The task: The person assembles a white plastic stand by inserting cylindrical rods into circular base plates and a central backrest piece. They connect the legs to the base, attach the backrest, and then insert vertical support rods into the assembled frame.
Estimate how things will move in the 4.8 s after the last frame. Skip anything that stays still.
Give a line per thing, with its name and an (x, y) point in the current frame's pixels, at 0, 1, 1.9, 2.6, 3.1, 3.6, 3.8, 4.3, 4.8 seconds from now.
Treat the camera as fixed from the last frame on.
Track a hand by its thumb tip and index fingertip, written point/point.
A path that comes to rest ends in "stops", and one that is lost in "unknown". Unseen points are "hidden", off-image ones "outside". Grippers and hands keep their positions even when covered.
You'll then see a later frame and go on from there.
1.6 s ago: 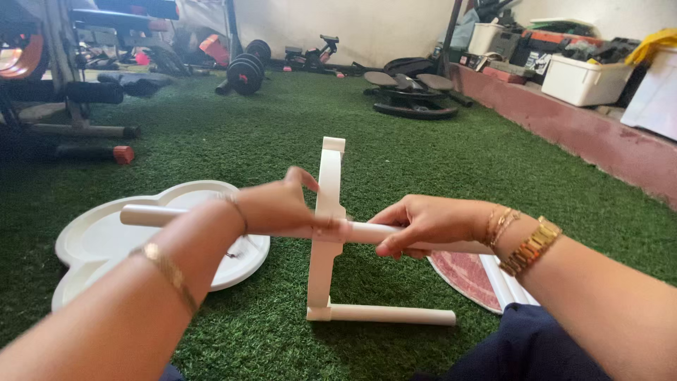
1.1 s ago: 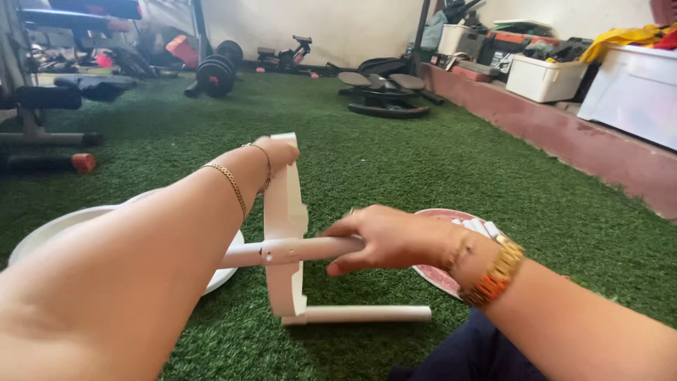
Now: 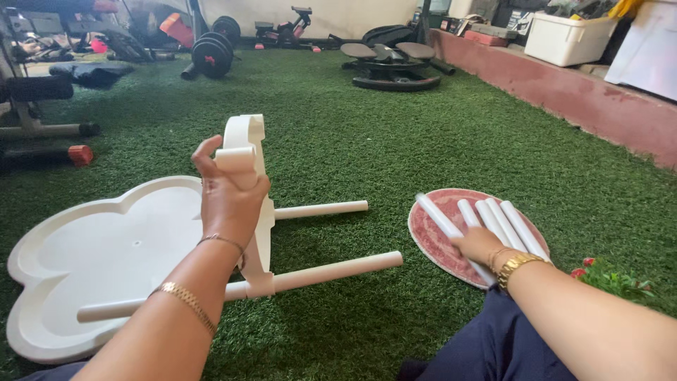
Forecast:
white round plastic stand: (254, 206) (248, 218) (262, 216) (267, 210) (265, 218) (270, 215) (271, 221) (274, 218) (268, 227)
white plastic rod: (455, 238) (325, 181) (328, 160) (337, 152) (337, 155) (343, 170) (342, 174) (355, 190) (361, 201)
left hand: (265, 179)/(220, 138) (263, 203)/(247, 158) (263, 178)/(254, 158) (275, 161)/(264, 140) (279, 164)/(272, 140) (276, 176)/(266, 154) (278, 180)/(265, 157) (276, 187)/(265, 165) (281, 198)/(271, 174)
right hand: (450, 241)/(455, 250) (358, 190)/(346, 182) (297, 162)/(335, 173) (302, 164)/(331, 153) (308, 153)/(345, 172) (304, 163)/(332, 177) (299, 182)/(333, 180) (304, 179)/(334, 205) (311, 185)/(343, 211)

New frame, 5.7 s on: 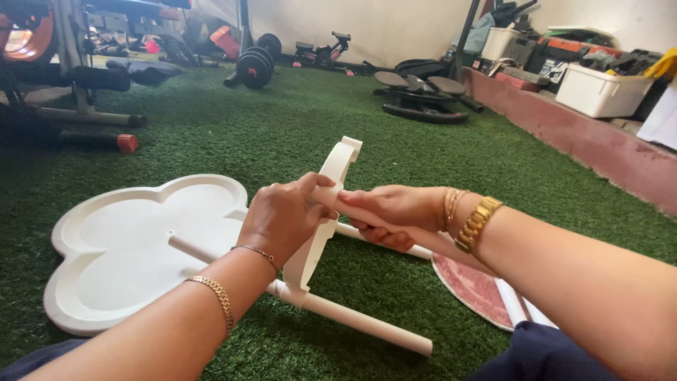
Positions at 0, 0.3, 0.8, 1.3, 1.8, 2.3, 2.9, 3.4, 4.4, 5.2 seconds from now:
white round plastic stand: (320, 222) (322, 216) (320, 212) (321, 211) (309, 225) (304, 213) (319, 188) (305, 203) (298, 223) (311, 220)
white plastic rod: (402, 226) (401, 222) (393, 216) (398, 222) (398, 240) (403, 240) (404, 277) (385, 309) (371, 345) (364, 356)
white plastic rod: hidden hidden hidden hidden hidden hidden (503, 273) (430, 187) (431, 170) (428, 204)
left hand: (330, 207)/(327, 184) (334, 205)/(336, 175) (313, 223)/(300, 172) (311, 143)/(337, 166) (318, 148)/(309, 152) (324, 146)/(319, 144) (338, 143)/(322, 103) (325, 160)/(306, 118) (322, 181)/(307, 108) (328, 178)/(325, 119)
right hand: (343, 194)/(364, 228) (350, 191)/(368, 230) (357, 220)/(365, 230) (367, 232)/(369, 229) (365, 259)/(365, 253) (435, 185)/(420, 185) (493, 294)/(504, 290) (445, 200)/(429, 207) (447, 176)/(447, 197) (405, 197)/(420, 220)

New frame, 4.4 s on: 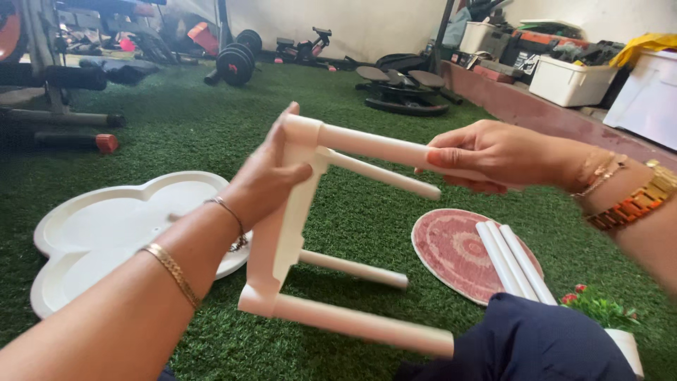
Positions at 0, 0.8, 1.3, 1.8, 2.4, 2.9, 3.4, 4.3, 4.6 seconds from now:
white round plastic stand: (288, 212) (300, 210) (300, 215) (306, 211) (309, 164) (315, 130) (336, 168) stops
white plastic rod: (362, 324) (355, 335) (320, 338) (322, 331) (333, 302) (270, 250) (262, 267) stops
white plastic rod: (415, 156) (413, 190) (421, 192) (429, 198) (439, 181) (420, 198) (399, 265) stops
left hand: (310, 171)/(294, 100) (316, 167)/(312, 110) (325, 174)/(320, 113) (350, 155)/(334, 115) (259, 101)/(241, 80) (246, 136)/(256, 148) (285, 172)/(262, 165) (265, 161)/(225, 161) (320, 136)/(308, 92)
right hand: (429, 161)/(430, 182) (390, 183)/(405, 206) (390, 181)/(414, 208) (376, 167)/(409, 198) (403, 147)/(413, 180) (403, 184)/(401, 186) (393, 258)/(394, 255) (462, 263)/(461, 250) (498, 272)/(508, 266)

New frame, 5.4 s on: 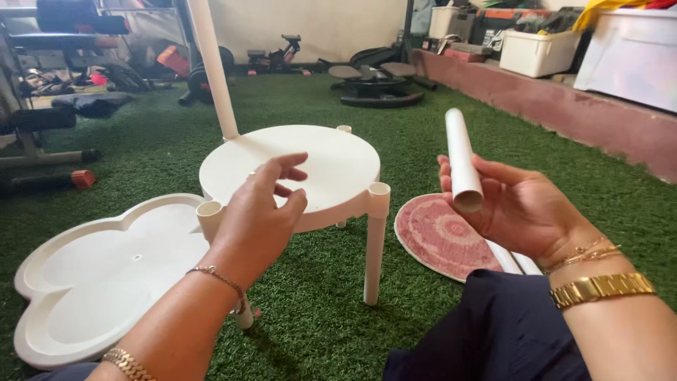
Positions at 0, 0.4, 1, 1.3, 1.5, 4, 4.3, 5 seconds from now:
white plastic rod: (241, 307) (241, 307) (241, 307) (241, 307) (241, 307) (210, 298) stops
white plastic rod: (461, 159) (463, 139) (457, 97) (390, 134) (363, 163) (186, 125) stops
left hand: (301, 195)/(301, 158) (320, 234)/(322, 221) (173, 186)/(212, 183) unknown
right hand: (479, 156)/(444, 163) (481, 148)/(442, 135) (470, 220)/(446, 179) (421, 312)/(392, 278) (387, 350)/(336, 332) (87, 66)/(111, 73) (88, 110)/(87, 113) (120, 104)/(144, 96)

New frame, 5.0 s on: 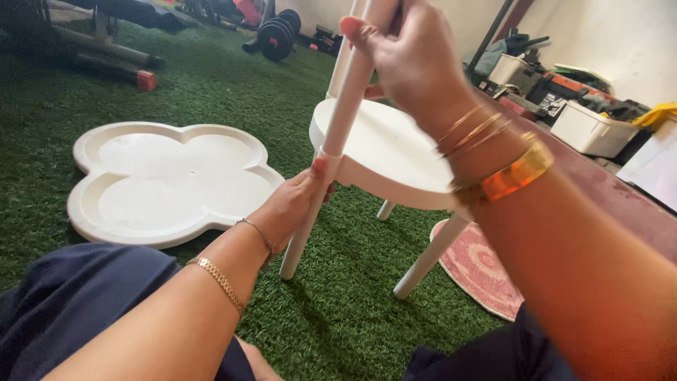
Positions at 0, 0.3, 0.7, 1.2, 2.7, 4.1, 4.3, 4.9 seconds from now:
white round plastic stand: (388, 151) (394, 152) (390, 150) (383, 151) (389, 159) (405, 154) stops
white plastic rod: (303, 233) (301, 235) (299, 231) (299, 229) (312, 235) (322, 234) (325, 233) (342, 237)
white plastic rod: (429, 258) (430, 258) (428, 257) (425, 258) (430, 261) (421, 277) (420, 281) (438, 263)
white plastic rod: (355, 74) (359, 73) (358, 78) (360, 65) (369, 56) (381, 46) (376, 41) (373, 49)
left hand: (321, 160)/(339, 188) (320, 160)/(339, 186) (323, 162)/(338, 190) (322, 163)/(337, 190) (319, 164)/(335, 188) (322, 164)/(338, 184) (325, 162)/(338, 185) (357, 160)/(311, 134)
right hand: (355, 27)/(365, 29) (362, 54)/(358, 35) (343, 50)/(342, 40) (335, 77)/(343, 62) (345, 109)/(339, 93) (337, 134)/(330, 125) (337, 132)/(334, 126) outside/(632, 175)

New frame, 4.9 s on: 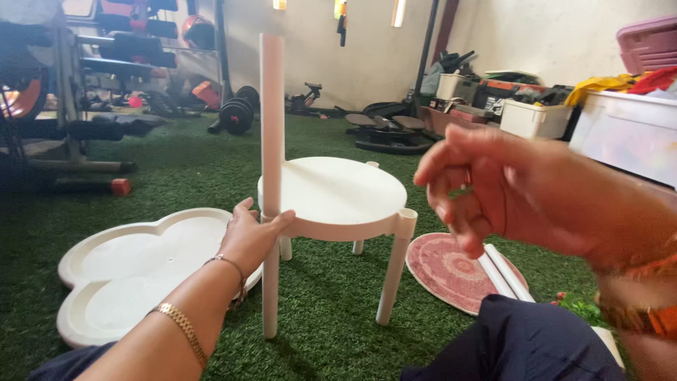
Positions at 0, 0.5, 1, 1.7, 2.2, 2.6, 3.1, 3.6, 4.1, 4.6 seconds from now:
white round plastic stand: (332, 193) (337, 190) (335, 182) (347, 189) (342, 188) (343, 183) (338, 181) (316, 192) (316, 197) (325, 191)
white plastic rod: (271, 288) (277, 278) (269, 249) (284, 241) (277, 248) (280, 240) (284, 227) (285, 278) (277, 284) (265, 249)
white plastic rod: (392, 280) (393, 279) (369, 284) (353, 297) (361, 292) (358, 287) (351, 284) (301, 299) (311, 304) (333, 300)
white plastic rod: (272, 125) (275, 119) (252, 105) (265, 116) (255, 127) (260, 132) (264, 131) (227, 124) (218, 130) (231, 126)
white plastic rod: (496, 275) (496, 275) (496, 275) (496, 275) (494, 276) (493, 276) (481, 208) (447, 167) (452, 175) (403, 173)
left hand: (291, 213)/(249, 202) (291, 200)/(268, 199) (279, 183)/(275, 186) (280, 179)/(278, 181) (278, 177)/(274, 188) (315, 182)/(256, 200) (344, 199)/(356, 221) (299, 213)/(307, 233) (306, 218)/(309, 230) (254, 176)/(206, 170)
right hand: (462, 129)/(428, 184) (390, 211)/(405, 187) (380, 223)/(385, 212) (355, 237)/(377, 225) (441, 230)/(448, 232) (494, 291)/(504, 286) (472, 243)/(466, 235) (443, 216)/(419, 202) (431, 205)/(430, 207) (386, 179)/(387, 188)

